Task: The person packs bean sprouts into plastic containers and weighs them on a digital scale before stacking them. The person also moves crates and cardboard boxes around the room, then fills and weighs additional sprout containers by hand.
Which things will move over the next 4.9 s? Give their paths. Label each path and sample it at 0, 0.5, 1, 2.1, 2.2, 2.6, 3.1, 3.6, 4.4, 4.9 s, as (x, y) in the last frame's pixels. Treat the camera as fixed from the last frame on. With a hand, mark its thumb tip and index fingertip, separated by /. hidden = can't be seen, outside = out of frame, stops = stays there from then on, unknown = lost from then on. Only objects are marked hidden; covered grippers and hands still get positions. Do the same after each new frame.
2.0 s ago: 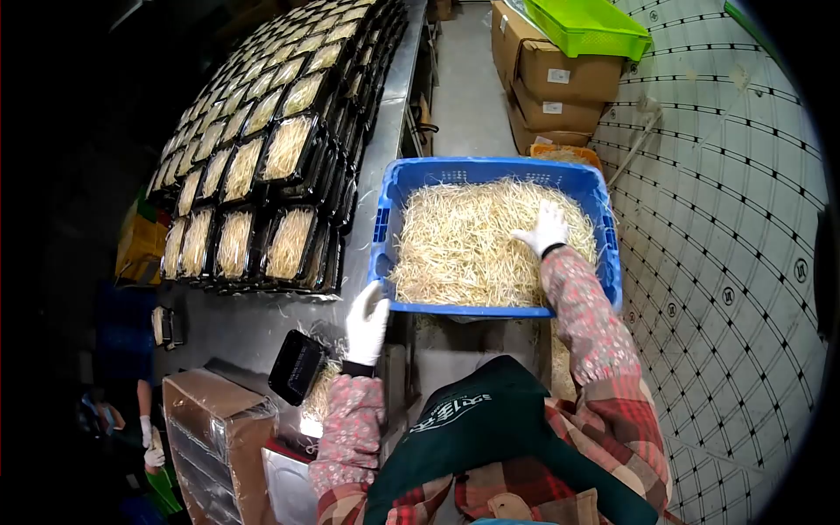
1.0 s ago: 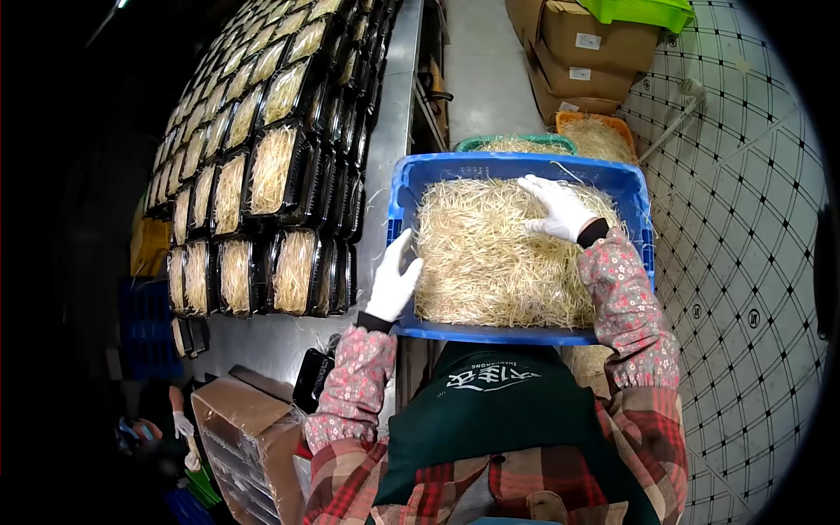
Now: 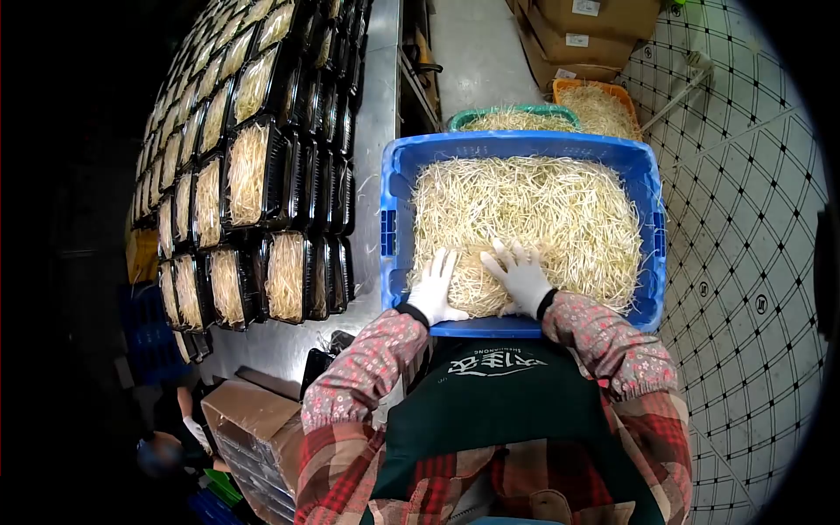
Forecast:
black plastic tray: (315, 371) (315, 371) (315, 371) (315, 371) (315, 371) (324, 375) (328, 373) (327, 381) (331, 495) (331, 501)
handful of bean sprouts: hidden (505, 206) (483, 267) (481, 218) (471, 219) (462, 255) (469, 241) (454, 248) (329, 512) (328, 511)
left hand: (462, 316)/(452, 251) (445, 298)/(452, 272) (460, 287)/(469, 227) (439, 279)/(438, 247) (428, 284)/(426, 260) (303, 375)/(285, 376) (321, 401)/(321, 408) (313, 417)/(310, 413) (332, 513)/(319, 514) (333, 506)/(317, 504)
right hand: (507, 307)/(484, 256) (521, 222)/(510, 192) (502, 297)/(491, 228) (490, 206)/(501, 160) (470, 215)/(489, 172) (470, 287)/(460, 226) (484, 263)/(480, 201) (477, 267)/(455, 210) (338, 503)/(320, 504) (334, 491)/(315, 486)

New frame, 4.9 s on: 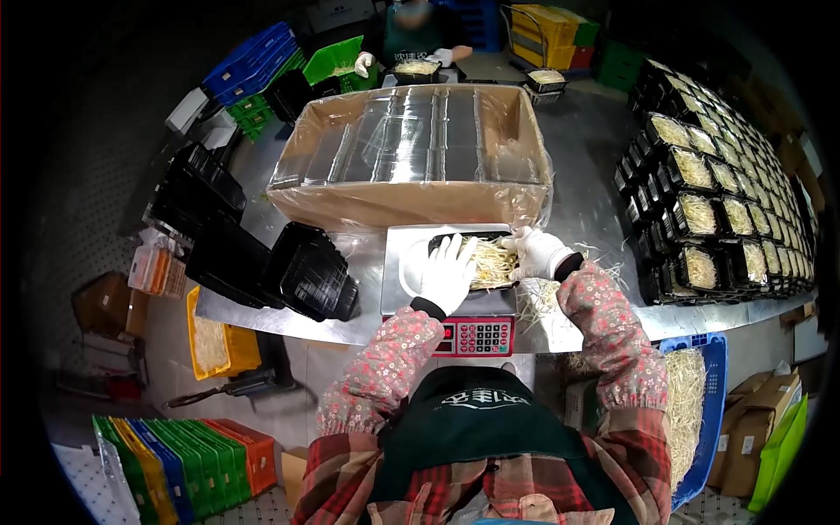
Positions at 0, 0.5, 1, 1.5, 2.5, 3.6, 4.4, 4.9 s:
clear plastic lid: hidden hidden hidden hidden (480, 241) (472, 263) (476, 262) (472, 248)
handful of bean sprouts: (483, 262) (485, 262) (485, 262) (485, 262) (485, 262) (473, 267) (477, 264) (470, 251)
left hand: (471, 265)/(470, 239) (443, 252)/(441, 226) (478, 267)/(475, 245) (482, 252)/(476, 235) (467, 242)/(461, 223) (431, 251)/(430, 243) (440, 296)/(441, 297) (462, 280)/(475, 285)
right hand: (512, 276)/(506, 245) (578, 236)/(576, 233) (517, 267)/(514, 221) (495, 239)/(491, 204) (496, 278)/(504, 278) (496, 233)/(497, 234) (520, 278)/(523, 276) (485, 230)/(495, 226)

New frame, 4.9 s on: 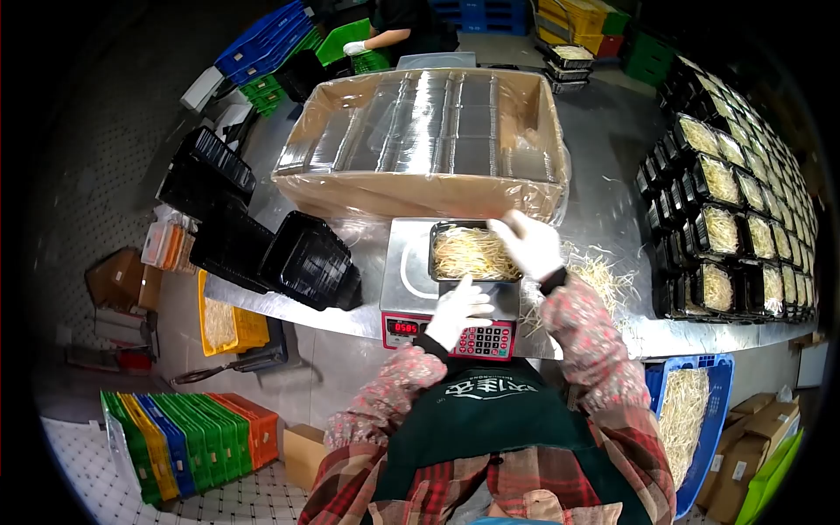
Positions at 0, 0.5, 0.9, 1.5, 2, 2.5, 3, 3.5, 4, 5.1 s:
black plastic tray: (476, 251) (493, 265) (691, 280) (729, 283) stops
black plastic tray: (308, 259) (308, 259) (308, 259) (332, 273) (603, 269) (621, 273) stops
clear plastic lid: (476, 249) (494, 264) (692, 279) (729, 283) stops
handful of bean sprouts: (474, 252) (494, 265) (691, 280) (729, 283) stops
left hand: (463, 281)/(477, 286) (447, 287)/(452, 282) (305, 268)/(288, 264) (307, 255)/(293, 255) (586, 289)/(594, 281) (680, 402)/(688, 388) (694, 397)/(697, 389) (701, 399)/(712, 393) (706, 402)/(710, 394) (673, 408)/(684, 414)
right hand: (489, 234)/(501, 228) (511, 245)/(507, 236) (702, 297)/(707, 296) (710, 344)/(705, 342) (646, 467)/(650, 464) (677, 458)/(685, 478) (682, 474)/(691, 472) (698, 441)/(712, 436) (701, 423)/(704, 420) (695, 433)/(711, 424)

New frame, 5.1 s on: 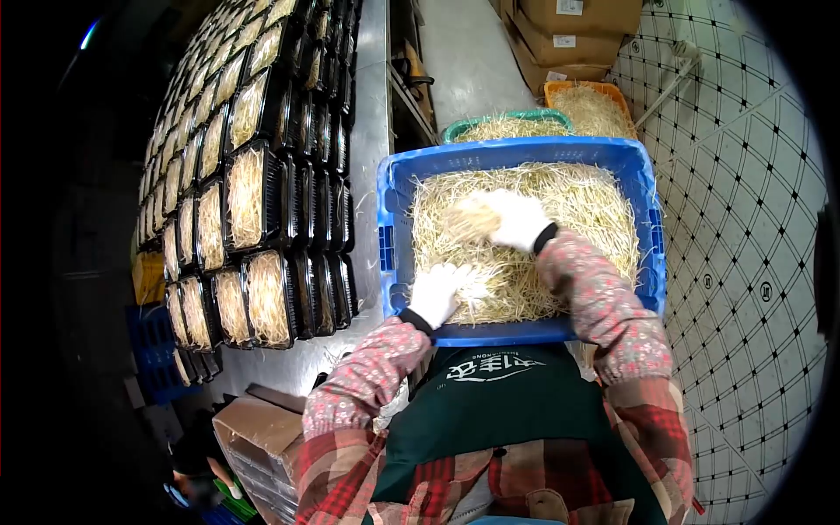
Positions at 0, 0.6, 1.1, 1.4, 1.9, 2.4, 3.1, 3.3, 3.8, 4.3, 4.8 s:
black plastic tray: (319, 385) (319, 385) (319, 385) (319, 385) (330, 401) (334, 387) (311, 470) (330, 494) (339, 508) (336, 510) (335, 518)
handful of bean sprouts: (472, 219) (484, 233) (493, 194) (477, 236) (459, 266) (470, 261) (319, 468) (329, 513) (335, 514) (332, 510) (335, 518)
left hand: (455, 295)/(464, 267) (474, 258)/(469, 201) (464, 262)/(478, 230) (432, 289)/(431, 266) (302, 415)/(287, 423) (330, 419)/(329, 417) (313, 481)/(292, 485) (332, 507)/(322, 504) (338, 511)/(323, 510) (340, 511)/(325, 511) outside
right hand: (494, 236)/(481, 195) (508, 237)/(496, 197) (501, 196)/(492, 182) (488, 218)/(486, 180) (474, 286)/(464, 226) (486, 278)/(477, 225) (324, 464)/(299, 457) (329, 505)/(316, 507) (347, 506)/(315, 506) (318, 491)/(317, 484) (330, 457)/(304, 451)

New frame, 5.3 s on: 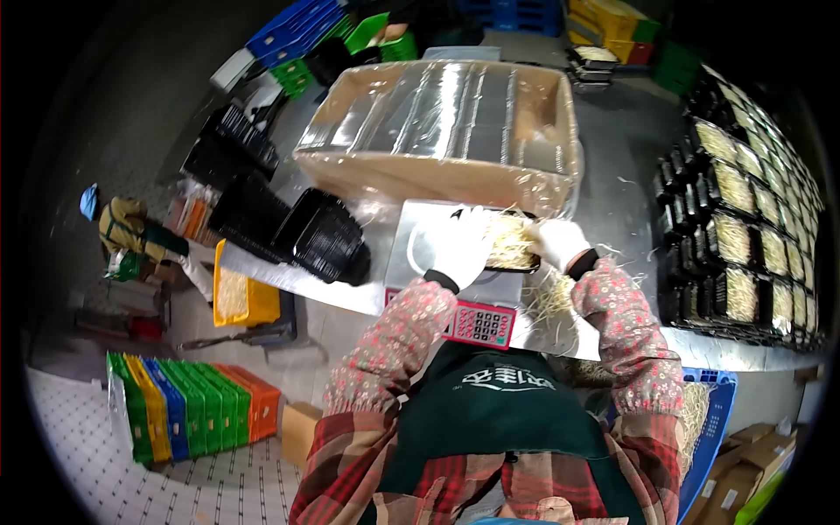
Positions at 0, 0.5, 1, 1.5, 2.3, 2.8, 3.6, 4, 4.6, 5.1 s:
clear plastic lid: hidden hidden hidden (545, 155) (536, 150) (543, 150) (515, 246) (508, 247) (496, 241) (498, 242)
left hand: (489, 237)/(480, 212) (457, 218)/(457, 194) (504, 245)/(502, 220) (501, 245)/(495, 211) (511, 238)/(509, 218) (504, 216)/(497, 189) (462, 243)/(466, 230) (469, 242)/(469, 232) (459, 223)/(460, 218) (458, 237)/(455, 230)
right hand: (531, 246)/(528, 229) (595, 241)/(599, 236) (535, 234)/(537, 229) (565, 231)/(573, 209) (537, 134)/(538, 130) (547, 123)/(551, 123) (558, 233)/(556, 219) (557, 248)/(556, 221) (529, 215)/(529, 217) (539, 225)/(541, 227)

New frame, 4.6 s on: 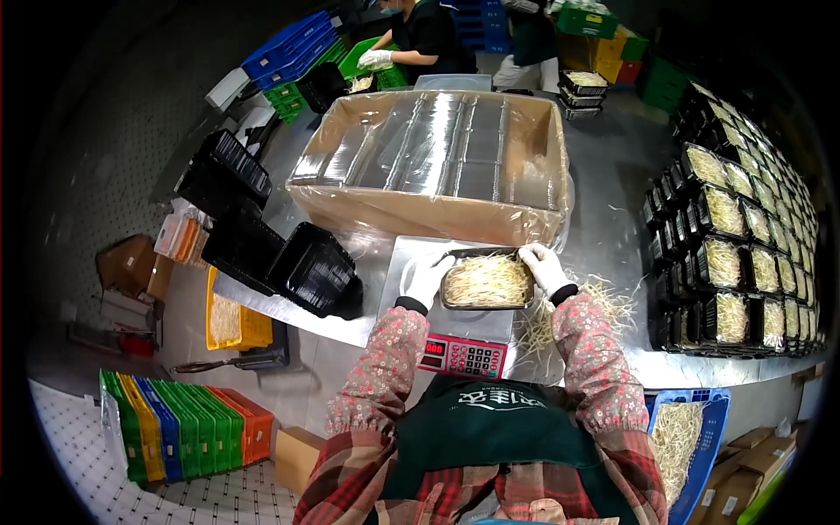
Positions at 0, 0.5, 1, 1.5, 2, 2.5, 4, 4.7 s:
black plastic tray: (487, 280) (489, 282) (477, 271) (466, 268) (616, 305) (738, 254) (743, 259) (743, 259)
clear plastic lid: (487, 278) (489, 280) (478, 269) (467, 266) (617, 304) (739, 252) (744, 258) (744, 258)
handful of bean sprouts: (487, 281) (489, 283) (478, 270) (461, 271) (618, 306) (739, 253) stops
left hand: (450, 262)/(451, 256) (449, 277)/(446, 269) (439, 292)/(438, 295) (476, 296)/(482, 302) (438, 276)/(436, 270) (522, 307)/(523, 283) (726, 215)/(732, 198) (727, 201)/(727, 193)
right hand: (519, 253)/(520, 254) (529, 262)/(531, 264) (517, 289)/(522, 290) (444, 256)/(454, 229) (644, 311)/(649, 301) (745, 266)/(743, 274) (733, 255)/(749, 244) (734, 245)/(747, 238)

